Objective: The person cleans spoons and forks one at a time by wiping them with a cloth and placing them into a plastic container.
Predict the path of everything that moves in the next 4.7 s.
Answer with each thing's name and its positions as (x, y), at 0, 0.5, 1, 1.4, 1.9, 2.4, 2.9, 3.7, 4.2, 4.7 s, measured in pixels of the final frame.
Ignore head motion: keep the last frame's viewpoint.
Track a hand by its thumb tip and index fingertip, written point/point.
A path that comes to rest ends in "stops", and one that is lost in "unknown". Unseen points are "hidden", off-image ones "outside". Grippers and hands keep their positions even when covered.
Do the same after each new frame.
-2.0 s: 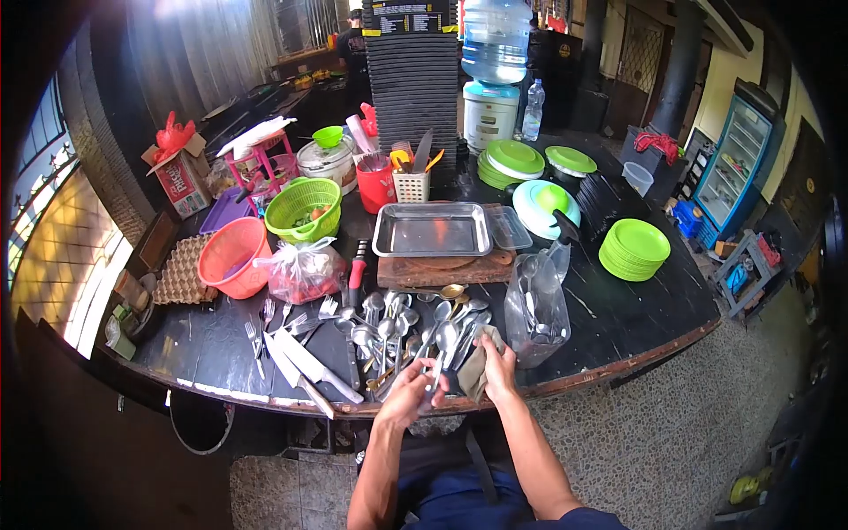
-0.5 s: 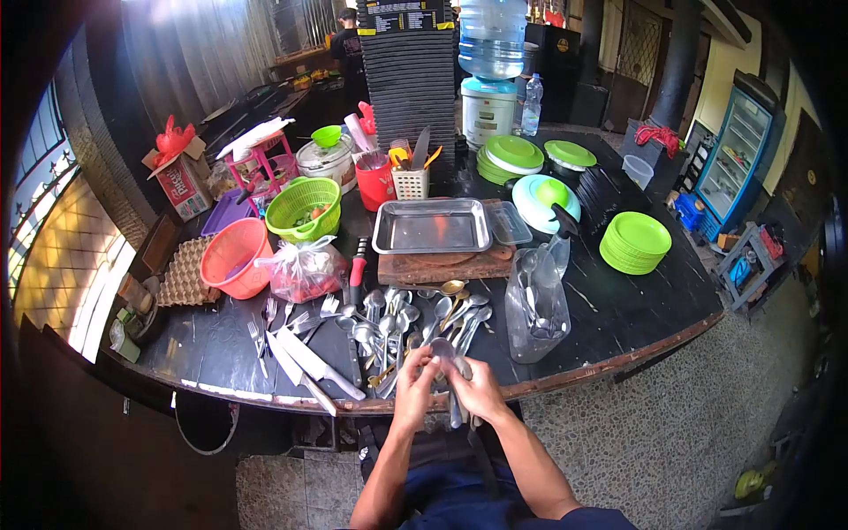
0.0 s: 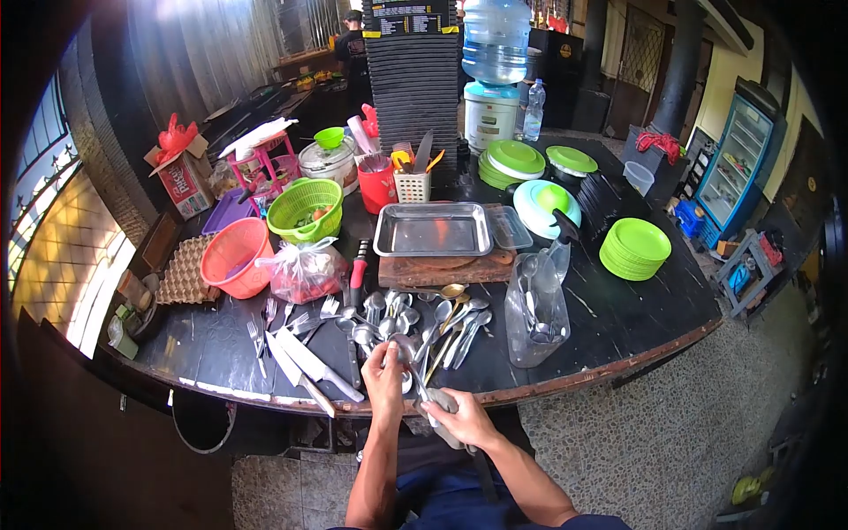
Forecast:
grey-brown cloth: (444, 413) (450, 420) (455, 358) (457, 380) (444, 376) (449, 369) (445, 386) (456, 391) (458, 392) (453, 413)
silver spoon: (415, 375) (416, 368) (439, 372) (427, 371) (430, 377) (439, 388) (435, 374) (436, 382) (437, 386) (433, 374)
left hand: (395, 343)/(403, 347) (400, 347)/(414, 342) (443, 367)/(443, 349) (429, 362)/(436, 348) (434, 372)/(441, 362) (438, 363)/(454, 356) (421, 354)/(436, 337) (444, 375)/(445, 349) (431, 364)/(427, 362) (420, 357)/(427, 358)
right hand: (425, 403)/(428, 403) (434, 403)/(431, 403) (457, 365)/(455, 334) (457, 367)/(450, 351) (443, 379)/(432, 359) (452, 373)/(445, 345) (439, 385)/(436, 358) (440, 385)/(447, 370) (435, 387)/(441, 380) (435, 401)/(431, 396)

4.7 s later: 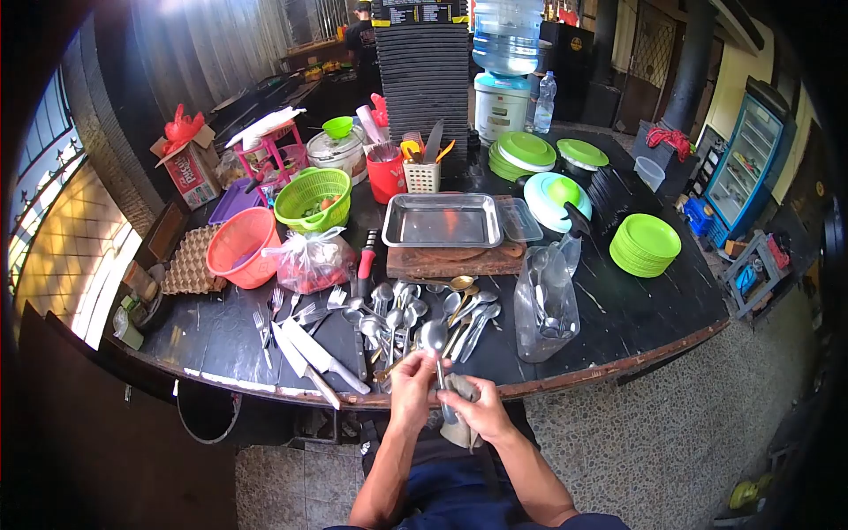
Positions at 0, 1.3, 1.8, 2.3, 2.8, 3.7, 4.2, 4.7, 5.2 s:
grey-brown cloth: (460, 408) (468, 355) (480, 345) (463, 378) (457, 403) (467, 383) (457, 416) (463, 417) (456, 354)
silver spoon: (441, 368) (456, 380) (465, 362) (452, 372) (443, 380) (455, 392) (439, 385) (425, 366) (446, 374)
left hand: (428, 350)/(435, 352) (456, 363)/(465, 350) (463, 366)/(470, 367) (445, 364)/(442, 362) (430, 347)/(436, 353) (438, 358)/(433, 361) (424, 348)/(422, 351) (413, 345)/(424, 348) (457, 369)/(448, 348)
right hand: (442, 396)/(438, 390) (465, 347)/(468, 326) (472, 325)/(468, 321) (448, 361)/(447, 365) (438, 384)/(436, 380) (450, 379)/(451, 376) (441, 399)/(446, 399) (442, 405)/(444, 403) (461, 363)/(457, 331)

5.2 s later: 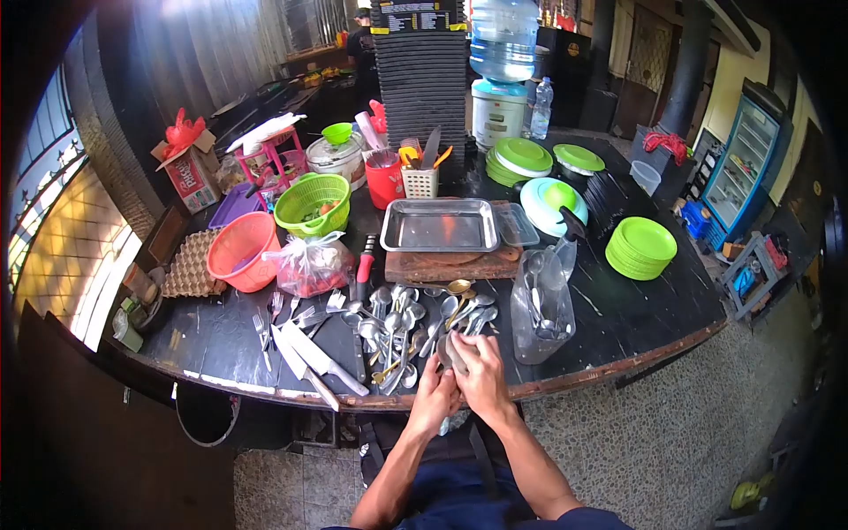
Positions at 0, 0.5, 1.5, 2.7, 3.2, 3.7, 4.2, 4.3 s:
grey-brown cloth: (453, 355) (454, 378) (453, 413) (459, 406) (461, 401) (487, 349) hidden hidden
silver spoon: (444, 375) (441, 379) (412, 378) (444, 389) (440, 354) (516, 283) (549, 312) (552, 317)
left hand: (455, 370)/(445, 349) (447, 378)/(450, 354) (392, 349)/(409, 343) (439, 334)/(448, 335) (422, 316)/(422, 318) (492, 262)/(493, 256) (558, 315)/(563, 309) (557, 317)/(563, 312)
right hand: (458, 363)/(455, 332) (460, 383)/(443, 360) (440, 398)/(434, 386) (444, 390)/(445, 391) (448, 385)/(453, 379) (480, 337)/(484, 338) (477, 345)/(480, 343) (475, 346)/(478, 343)

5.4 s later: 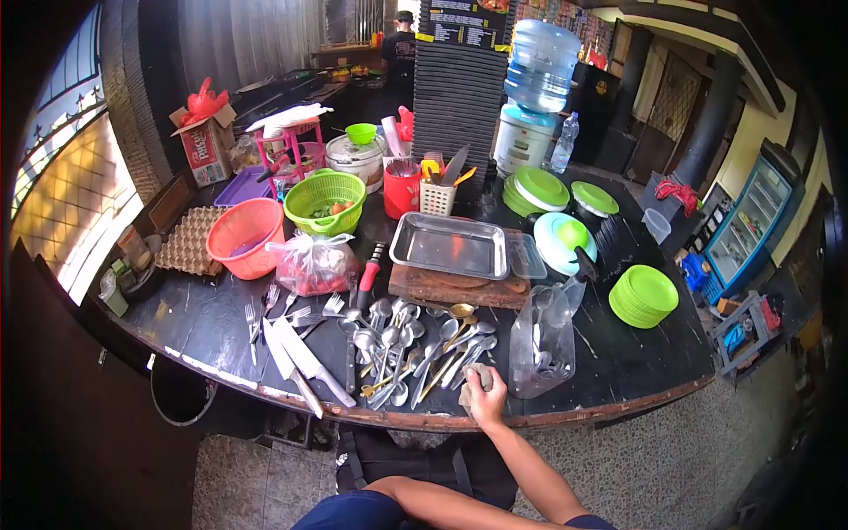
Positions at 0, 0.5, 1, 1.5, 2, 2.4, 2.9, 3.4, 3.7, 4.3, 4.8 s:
gold spoon: (450, 338) (450, 338) (450, 338) (450, 338) (450, 338) hidden hidden hidden (452, 327) (456, 305) (442, 410)

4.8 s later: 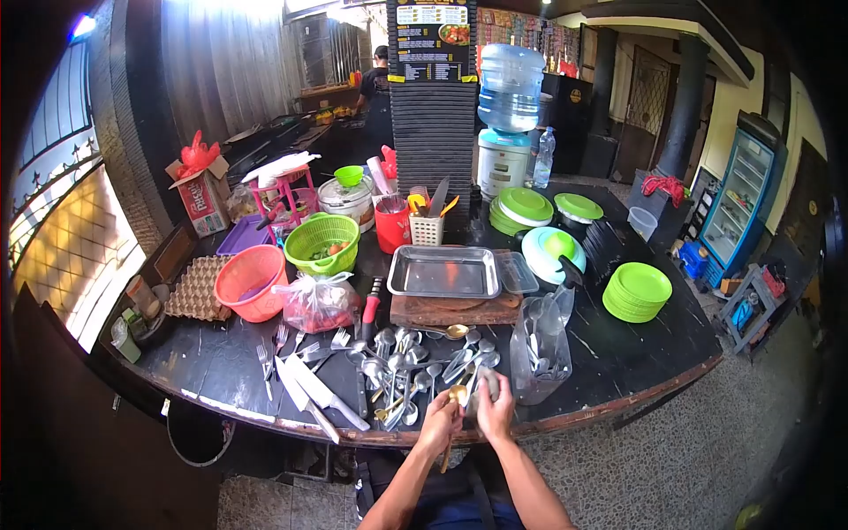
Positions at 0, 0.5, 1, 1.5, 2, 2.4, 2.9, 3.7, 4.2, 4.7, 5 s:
grey-brown cloth: (484, 388) (464, 411) (475, 425) (473, 408) (468, 412) (454, 432) (463, 453) (463, 403) (479, 388) (472, 416) (454, 444)
gold spoon: (452, 424) (443, 438) (445, 430) (446, 411) (445, 424) (440, 427) (438, 402) (447, 395) (456, 396) (458, 431) (430, 400)
left hand: (455, 396)/(463, 393) (441, 387)/(454, 401) (451, 392)/(455, 393) (460, 409)/(462, 403) (449, 392)/(443, 390) (430, 383)/(438, 384) (425, 377)/(437, 383) (447, 397)/(454, 375) (457, 394)/(441, 384) (455, 390)/(455, 389) (418, 359)/(419, 360)
right hand: (484, 379)/(487, 377) (466, 421)/(447, 399) (473, 413)/(465, 401) (470, 407)/(465, 389) (456, 400)/(458, 399) (441, 429)/(446, 422) (448, 435)/(448, 434) (457, 406)/(449, 384) (469, 377)/(468, 370) (458, 403)/(458, 404) (441, 433)/(444, 428)

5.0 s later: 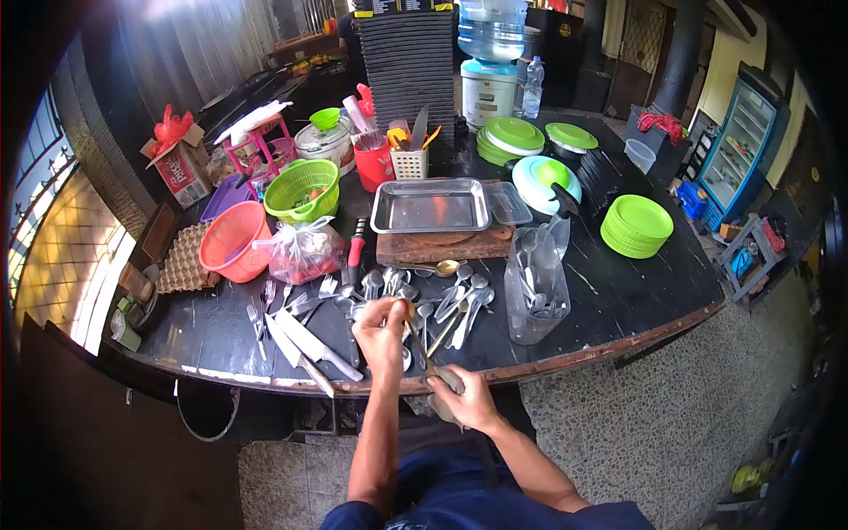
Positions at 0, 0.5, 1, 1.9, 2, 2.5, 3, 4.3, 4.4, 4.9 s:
grey-brown cloth: (447, 392) (479, 339) (484, 345) (478, 341) (477, 341) (481, 344) (474, 325) (448, 340) (460, 349) (461, 339)
gold spoon: (420, 344) (470, 223) (545, 278) (549, 293) stops
silver spoon: (453, 290) (453, 290) (453, 290) (462, 287) (460, 286) (446, 278) (433, 317) (430, 338) (426, 336) (443, 346)
left hand: (401, 302)/(403, 303) (473, 221)/(478, 213) (547, 281)/(556, 273) (461, 282)/(454, 283) (456, 278)/(451, 281) (447, 273)/(446, 269) (436, 316)/(430, 301) (433, 333)/(440, 323) (429, 326)/(436, 323) (439, 329)/(429, 331)
right hand: (432, 381)/(436, 375) (476, 324)/(480, 321) (480, 328)/(484, 325) (479, 325)/(482, 323) (478, 326)/(482, 324) (479, 325)/(482, 322) (479, 310)/(483, 295) (446, 345)/(435, 327) (456, 333)/(452, 315) (447, 330)/(445, 325)

